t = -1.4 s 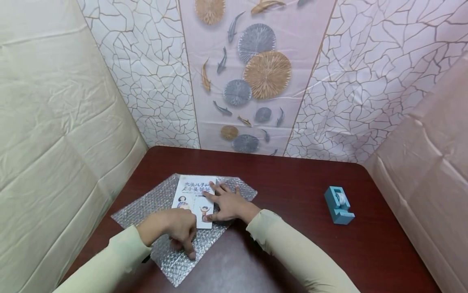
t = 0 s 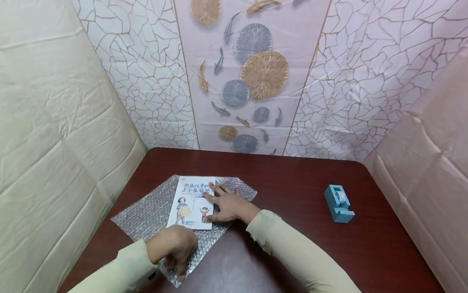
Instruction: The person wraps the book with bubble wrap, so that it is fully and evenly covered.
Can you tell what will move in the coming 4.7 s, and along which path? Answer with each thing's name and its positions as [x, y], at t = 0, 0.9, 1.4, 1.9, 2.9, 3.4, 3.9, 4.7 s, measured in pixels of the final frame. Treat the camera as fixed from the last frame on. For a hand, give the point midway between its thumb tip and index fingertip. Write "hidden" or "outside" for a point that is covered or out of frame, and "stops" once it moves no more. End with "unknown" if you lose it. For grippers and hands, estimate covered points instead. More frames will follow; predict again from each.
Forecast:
clear bubble wrap sheet: [180, 231] [181, 222] [181, 218] [182, 216] [184, 216] stops
left hand: [183, 272] [190, 248] [192, 239] [194, 227] [200, 208] [198, 198] [199, 194] [204, 196]

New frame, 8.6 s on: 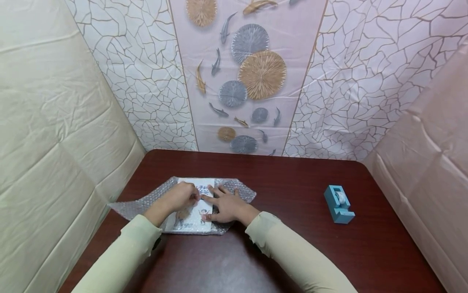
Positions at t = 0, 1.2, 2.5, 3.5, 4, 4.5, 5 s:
left hand: [202, 200] [198, 199] [184, 206] [168, 208] [162, 207] [160, 206] [163, 202]

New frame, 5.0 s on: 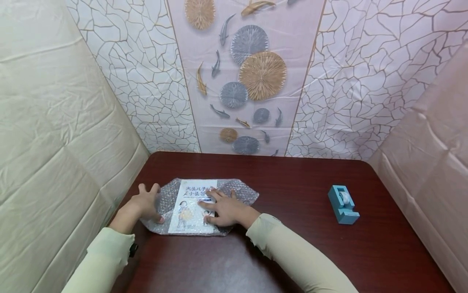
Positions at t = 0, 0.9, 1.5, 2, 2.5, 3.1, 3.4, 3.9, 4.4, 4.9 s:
clear bubble wrap sheet: [189, 212] [193, 211] [195, 211] [196, 211] [197, 211] stops
left hand: [166, 204] [175, 201] [186, 200] [191, 198] [196, 200] [201, 204] [202, 205] [203, 204] [209, 200] [204, 189]

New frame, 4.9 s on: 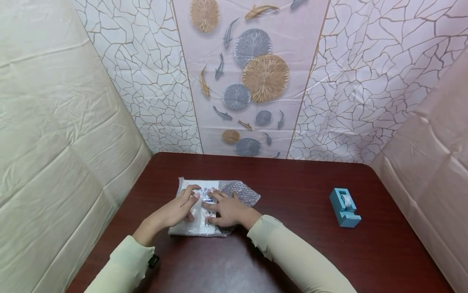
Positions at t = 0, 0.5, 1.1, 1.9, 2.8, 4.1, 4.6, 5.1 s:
left hand: [205, 190] [205, 203] [206, 210] [209, 216] [210, 221] [202, 210] [204, 210] [209, 207]

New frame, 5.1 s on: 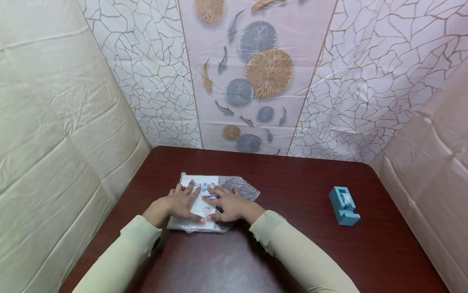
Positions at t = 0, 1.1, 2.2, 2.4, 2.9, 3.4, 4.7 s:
clear bubble wrap sheet: [202, 207] [202, 207] [215, 204] [215, 205] [213, 204] [209, 203] [204, 204]

